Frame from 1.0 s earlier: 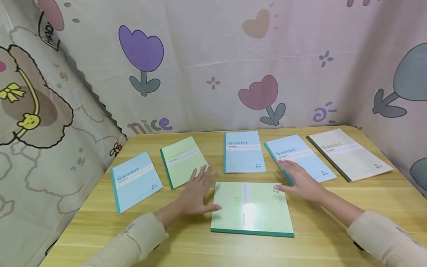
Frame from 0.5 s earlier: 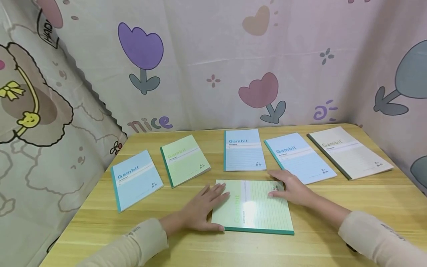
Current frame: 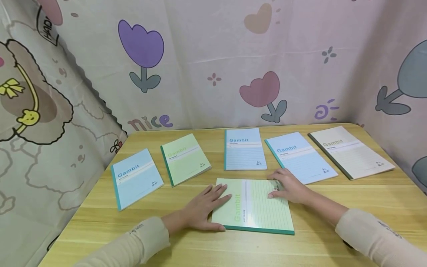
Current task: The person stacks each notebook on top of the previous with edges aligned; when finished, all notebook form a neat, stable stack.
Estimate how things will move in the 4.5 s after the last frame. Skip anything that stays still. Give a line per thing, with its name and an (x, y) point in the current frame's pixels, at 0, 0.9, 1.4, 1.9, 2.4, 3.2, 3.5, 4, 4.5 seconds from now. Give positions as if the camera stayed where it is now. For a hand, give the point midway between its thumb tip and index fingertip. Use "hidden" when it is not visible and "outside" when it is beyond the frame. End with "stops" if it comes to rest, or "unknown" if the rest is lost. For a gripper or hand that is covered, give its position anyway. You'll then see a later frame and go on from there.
light green notebook: (252, 205) (253, 203) (253, 203) (258, 202) (262, 174) (251, 144) (247, 140) (245, 139) (244, 147)
right hand: (265, 189) (265, 189) (264, 184) (272, 183) (279, 164) (269, 149) (265, 146) (258, 146) (256, 153)

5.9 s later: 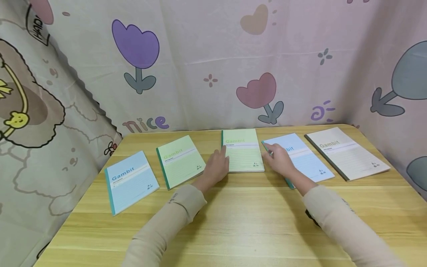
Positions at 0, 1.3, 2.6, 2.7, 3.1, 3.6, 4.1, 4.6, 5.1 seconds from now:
light blue notebook: (297, 158) (297, 158) (293, 160) (293, 159) (292, 160) (293, 160) (294, 157) (289, 153) (279, 146)
left hand: (222, 152) (269, 159) (281, 168) (281, 169) (279, 168) (276, 168) (275, 163) (268, 159) (256, 153)
right hand: (261, 149) (317, 155) (315, 167) (313, 168) (311, 170) (311, 170) (311, 167) (306, 163) (297, 153)

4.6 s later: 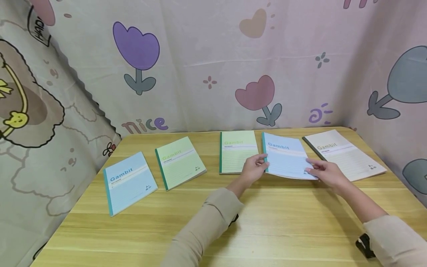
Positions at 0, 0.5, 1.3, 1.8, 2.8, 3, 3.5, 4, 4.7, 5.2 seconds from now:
light blue notebook: (287, 154) (277, 147) (255, 140) (243, 144) (240, 150) stops
left hand: (266, 160) (255, 154) (231, 149) (222, 152) (219, 157) (220, 158) (220, 159) (225, 154) (262, 161) (287, 172)
right hand: (304, 164) (294, 155) (271, 149) (258, 152) (252, 156) (251, 156) (252, 158) (276, 153) (317, 160) (342, 164)

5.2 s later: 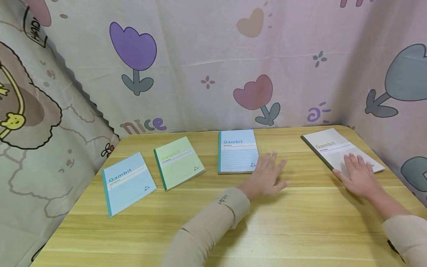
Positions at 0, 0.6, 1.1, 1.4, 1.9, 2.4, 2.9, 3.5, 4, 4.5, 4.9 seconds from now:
beige notebook with dark spine: (341, 154) (341, 154) (339, 154) (336, 156) (332, 158) (330, 159) (322, 161) (313, 162) (305, 163) (298, 165) (292, 167)
right hand: (340, 162) (350, 173) (341, 177) (332, 179) (325, 181) (320, 184) (314, 188) (306, 191) (300, 193) (294, 196) (290, 198)

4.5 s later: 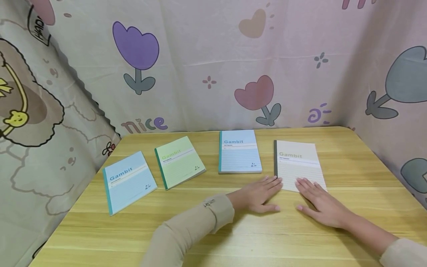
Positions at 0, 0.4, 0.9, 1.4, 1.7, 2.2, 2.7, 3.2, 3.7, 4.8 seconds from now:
beige notebook with dark spine: (298, 165) (293, 167) (290, 168) (290, 168) (290, 169) (289, 169) (292, 170) (291, 164) (280, 157) (245, 141)
left hand: (279, 198) (274, 201) (272, 198) (274, 190) (277, 191) (276, 185) (273, 181) (268, 173) (257, 168) (222, 154)
right hand: (294, 196) (290, 198) (293, 192) (311, 183) (307, 186) (306, 187) (312, 183) (312, 182) (301, 172) (261, 152)

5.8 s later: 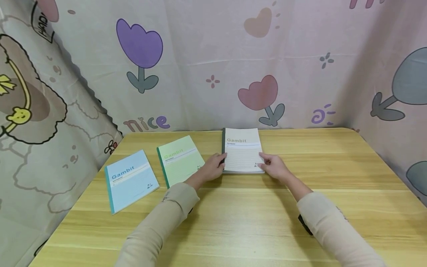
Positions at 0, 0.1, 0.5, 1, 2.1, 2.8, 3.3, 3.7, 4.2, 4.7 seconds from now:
light green notebook: (181, 161) (181, 161) (181, 161) (181, 161) (181, 161) (182, 160) (182, 158) (182, 159) (187, 156) (202, 148)
left hand: (222, 159) (222, 159) (222, 160) (198, 144) (164, 169) (163, 168) (162, 169) (161, 168) (162, 164) (177, 157)
right hand: (256, 159) (256, 159) (256, 160) (246, 146) (201, 160) (196, 166) (198, 165) (199, 166) (202, 164) (218, 157)

